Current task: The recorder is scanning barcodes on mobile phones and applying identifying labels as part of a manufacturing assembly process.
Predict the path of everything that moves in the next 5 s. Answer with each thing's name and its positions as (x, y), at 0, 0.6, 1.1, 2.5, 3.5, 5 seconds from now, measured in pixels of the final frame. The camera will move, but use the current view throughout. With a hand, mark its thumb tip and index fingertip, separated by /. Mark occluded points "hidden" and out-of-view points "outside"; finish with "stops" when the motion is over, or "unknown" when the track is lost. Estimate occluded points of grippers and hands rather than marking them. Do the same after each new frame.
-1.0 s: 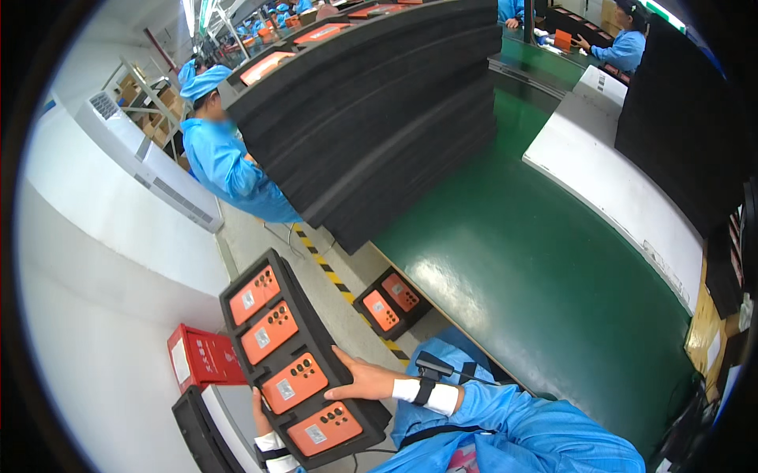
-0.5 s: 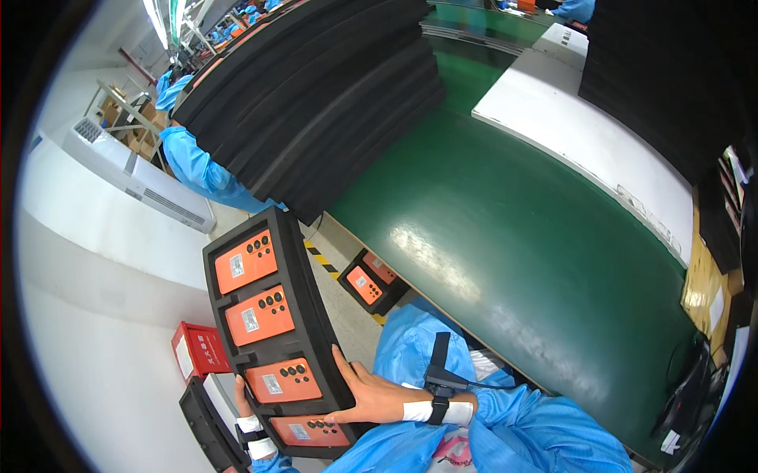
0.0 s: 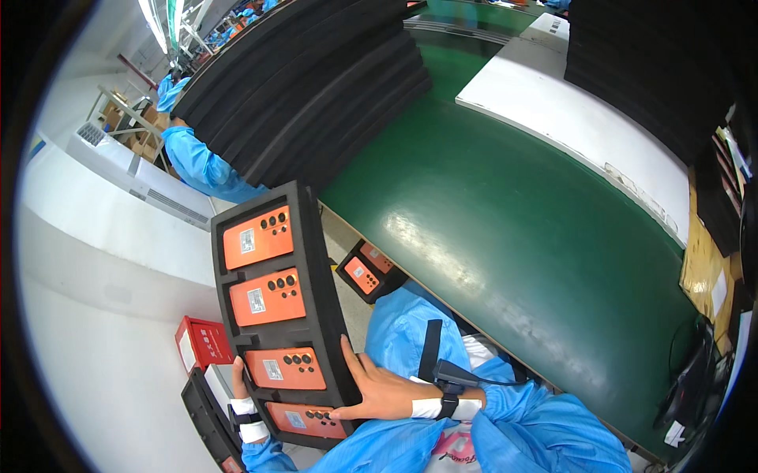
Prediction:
black foam tray of four orange phones: (278, 325) (308, 310) (322, 311) (420, 210) (522, 217) (517, 256)
left hand: (234, 358)/(252, 344) (252, 335)/(272, 331) (260, 337)/(281, 328) (342, 214)/(365, 217) (415, 402)/(421, 390) (361, 224)/(399, 210)
right hand: (333, 415)/(348, 340) (351, 412)/(377, 338) (362, 423)/(389, 343) (459, 352)/(483, 293) (614, 359)/(637, 331) (593, 389)/(612, 370)

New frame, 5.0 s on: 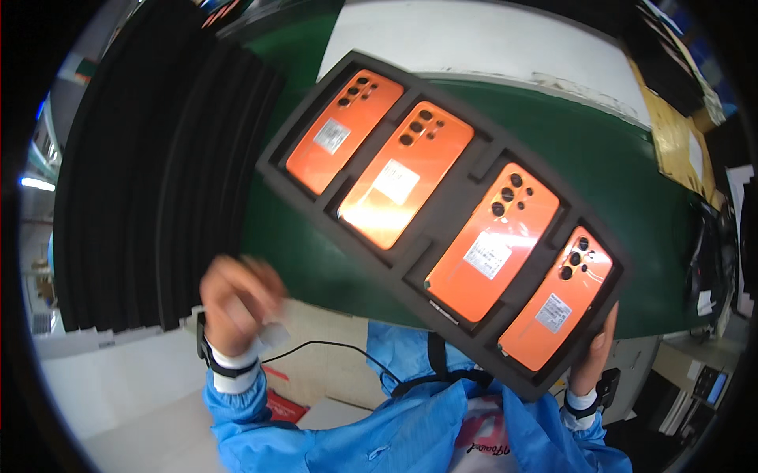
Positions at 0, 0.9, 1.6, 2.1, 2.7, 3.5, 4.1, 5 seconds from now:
black foam tray of four orange phones: (448, 213) (506, 153) (404, 162) (472, 169) (484, 176) (502, 182) stops
black handheld barcode scanner: (706, 254) (706, 254) (706, 254) (693, 237) (689, 232) (672, 246) (673, 245) (589, 204)
left hand: (234, 340)/(263, 290) (310, 175)/(327, 141) (239, 194)/(267, 181) (287, 149)/(315, 128) (321, 70)/(348, 73) (330, 69)/(356, 75) (331, 69)/(358, 75) (338, 67)/(362, 72)

